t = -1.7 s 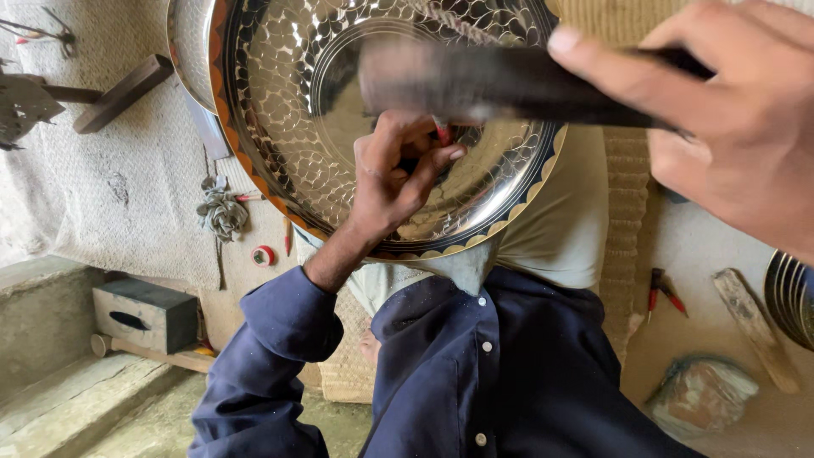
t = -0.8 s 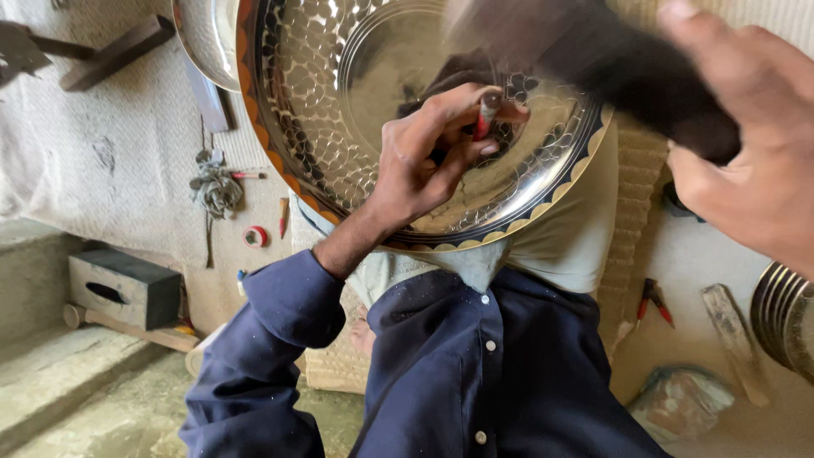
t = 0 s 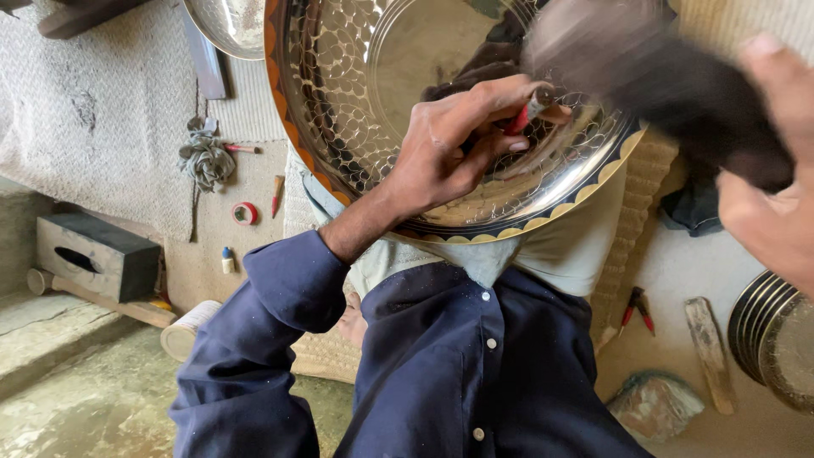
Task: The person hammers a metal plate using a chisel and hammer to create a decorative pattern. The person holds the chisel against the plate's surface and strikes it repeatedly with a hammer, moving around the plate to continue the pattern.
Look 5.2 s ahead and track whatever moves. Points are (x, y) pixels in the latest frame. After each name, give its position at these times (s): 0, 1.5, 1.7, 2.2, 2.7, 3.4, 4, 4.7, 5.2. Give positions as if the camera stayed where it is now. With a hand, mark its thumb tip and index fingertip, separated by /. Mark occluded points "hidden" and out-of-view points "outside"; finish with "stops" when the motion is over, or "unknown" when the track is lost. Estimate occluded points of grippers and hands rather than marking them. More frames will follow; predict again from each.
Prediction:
red-handled metal chisel: (525, 114) (517, 115) (515, 117) (511, 121) (517, 120) (517, 121) (204, 107) (274, 90) (268, 93)
dark wooden mallet stick: (680, 95) (748, 81) (716, 86) (648, 110) (637, 88) (686, 84) (774, 167) (786, 53) (710, 75)
left hand: (514, 137)/(528, 91) (504, 134)/(516, 90) (504, 138)/(516, 88) (514, 143)/(524, 90) (510, 146)/(521, 86) (505, 143)/(518, 93) (220, 99)/(155, 90) (299, 96)/(260, 75) (298, 93)/(251, 75)
right hand: (728, 149)/(724, 96) (681, 130)/(680, 79) (730, 141)/(721, 55) (739, 167)/(732, 106) (690, 171)/(718, 88) (706, 156)/(697, 73) (630, 187)/(703, 160) (612, 187)/(628, 170) (596, 153)/(626, 125)

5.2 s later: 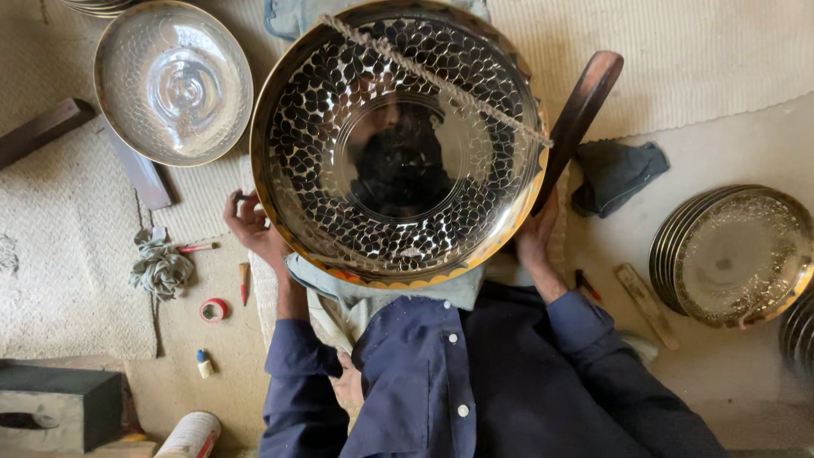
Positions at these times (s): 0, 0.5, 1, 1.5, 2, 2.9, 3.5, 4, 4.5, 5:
red-handled metal chisel: (251, 204) (250, 259) (468, 195) (477, 194) (474, 193) (477, 190) (478, 191) (476, 199) (481, 197) (482, 194)
dark wooden mallet stick: (572, 127) (637, 161) (609, 176) (581, 158) (577, 132) (565, 137) (562, 153) (588, 168) (588, 169) (583, 161)
left hand: (276, 197)/(233, 193) (270, 253)/(210, 252) (485, 211)/(464, 171) (491, 212)/(476, 169) (490, 210)/(472, 168) (488, 207)/(474, 165) (487, 211)/(475, 170) (485, 214)/(471, 179) (490, 214)/(479, 172) (490, 213)/(480, 171)
right hand: (519, 192)/(532, 166) (553, 222)/(589, 181) (571, 238)/(597, 205) (584, 219)/(603, 152) (595, 190)/(630, 101) (610, 172)/(568, 111) (609, 176)/(553, 131) (608, 184)/(554, 124) (612, 180)/(562, 126) (612, 183)/(564, 121)

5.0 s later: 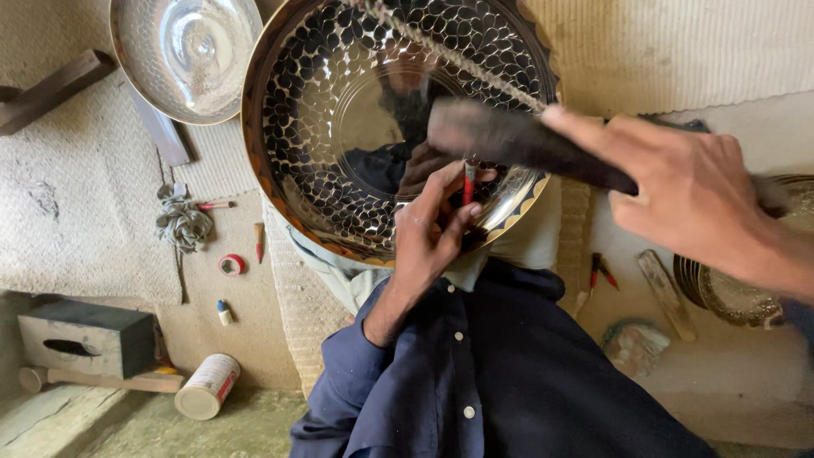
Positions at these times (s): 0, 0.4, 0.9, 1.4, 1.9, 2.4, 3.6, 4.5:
dark wooden mallet stick: (585, 153) (584, 154) (589, 161) (572, 150) (629, 100) (588, 173) (646, 163) (558, 147)
right hand: (617, 178)/(565, 106) (619, 182)/(567, 114) (610, 177)/(579, 106) (611, 183)/(569, 115) (612, 181)/(623, 89) (609, 198)/(566, 132) (582, 221)/(622, 192) (603, 190)/(590, 148)

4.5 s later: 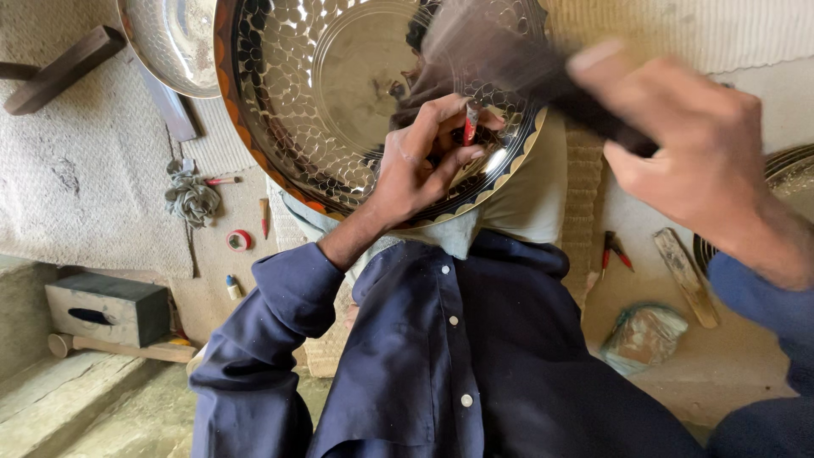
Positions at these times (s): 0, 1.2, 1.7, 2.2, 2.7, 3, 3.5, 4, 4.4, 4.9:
dark wooden mallet stick: (566, 87) (583, 101) (581, 91) (595, 97) (590, 114) (606, 84) (593, 118) (593, 120) (672, 70) (591, 91)
left hand: (478, 148)/(471, 99) (479, 152)/(473, 105) (480, 150)/(473, 99) (481, 153)/(475, 103) (478, 153)/(478, 100) (478, 152)/(478, 101) (483, 153)/(487, 109) (482, 153)/(488, 115) (476, 155)/(483, 105) (480, 156)/(486, 107)
right hand: (621, 141)/(603, 78) (644, 123)/(574, 73) (631, 145)/(618, 43) (645, 147)/(624, 65) (650, 156)/(622, 74) (641, 150)/(615, 77) (646, 143)/(596, 82) (638, 134)/(585, 89) (608, 146)/(654, 41) (632, 141)/(621, 65)

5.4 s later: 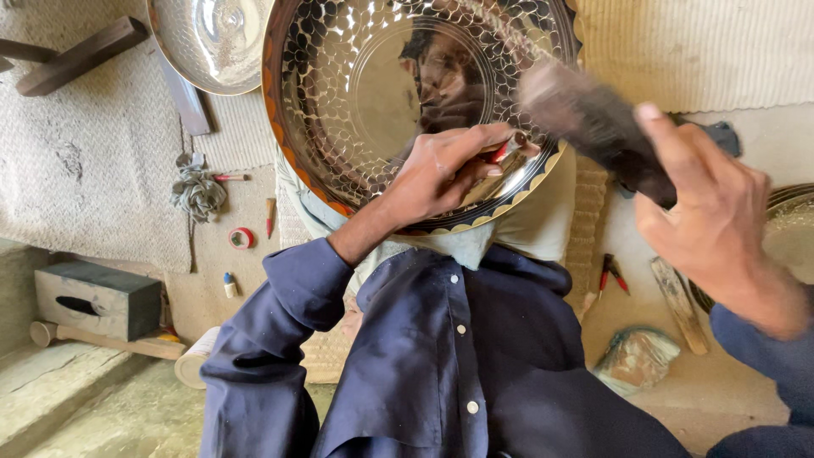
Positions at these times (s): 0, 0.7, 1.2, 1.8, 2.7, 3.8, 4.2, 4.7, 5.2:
red-handled metal chisel: (505, 149) (484, 132) (477, 128) (476, 135) (486, 129) (487, 134) (474, 129) (503, 139) (524, 158)
dark wooden mallet stick: (610, 137) (630, 169) (700, 131) (600, 131) (631, 93) (605, 103) (585, 128) (632, 166) (736, 167)
left hand: (493, 170)/(505, 130) (489, 155)/(491, 103) (483, 148)/(480, 106) (481, 150)/(478, 107) (487, 151)/(490, 104) (485, 157)/(488, 114) (484, 147)/(483, 103) (509, 165)/(513, 109) (512, 174)/(538, 135)
right hand: (652, 181)/(649, 104) (558, 195)/(599, 180) (626, 179)/(726, 129) (629, 143)/(607, 86) (628, 142)/(605, 85) (652, 163)/(616, 91) (616, 161)/(631, 106) (568, 204)/(619, 172) (641, 209)/(741, 172)

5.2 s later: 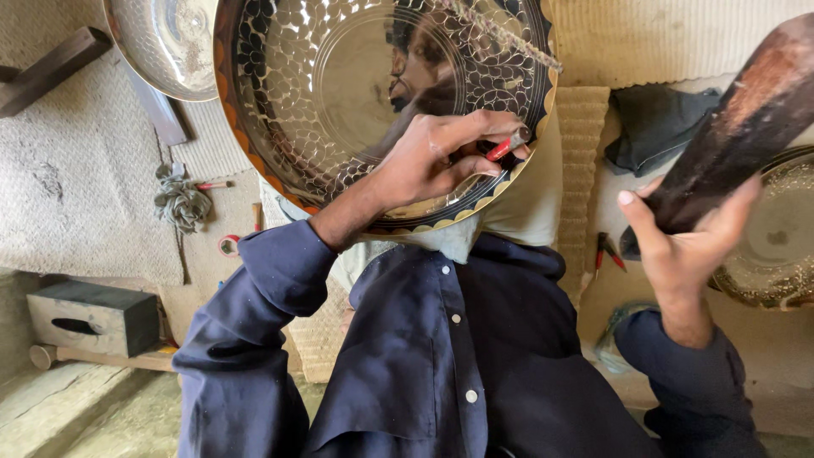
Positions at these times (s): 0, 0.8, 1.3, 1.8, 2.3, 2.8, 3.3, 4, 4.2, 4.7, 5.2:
red-handled metal chisel: (505, 146) (508, 142) (508, 140) (508, 140) (508, 139) (507, 142) (506, 137) (501, 127) stops
dark wooden mallet stick: (725, 140) (645, 125) (688, 94) (697, 77) (622, 111) (610, 134) (602, 129) (630, 98) (597, 95) (640, 81) (642, 80)
left hand: (494, 164)/(517, 121) (499, 167)/(515, 115) (498, 165)/(515, 115) (502, 167)/(514, 117) (501, 165)/(515, 115) (498, 165)/(515, 122) (495, 156)/(515, 113) (499, 150)/(505, 94) stops
right hand: (630, 190)/(731, 144) (645, 184)/(666, 117) (633, 161)/(658, 90) (624, 161)/(639, 101) (641, 159)/(659, 117) (657, 159)/(659, 105) (655, 168)/(632, 110) (641, 157)/(667, 81) (639, 142)/(636, 71) (632, 136)/(668, 46) (637, 137)/(657, 51)

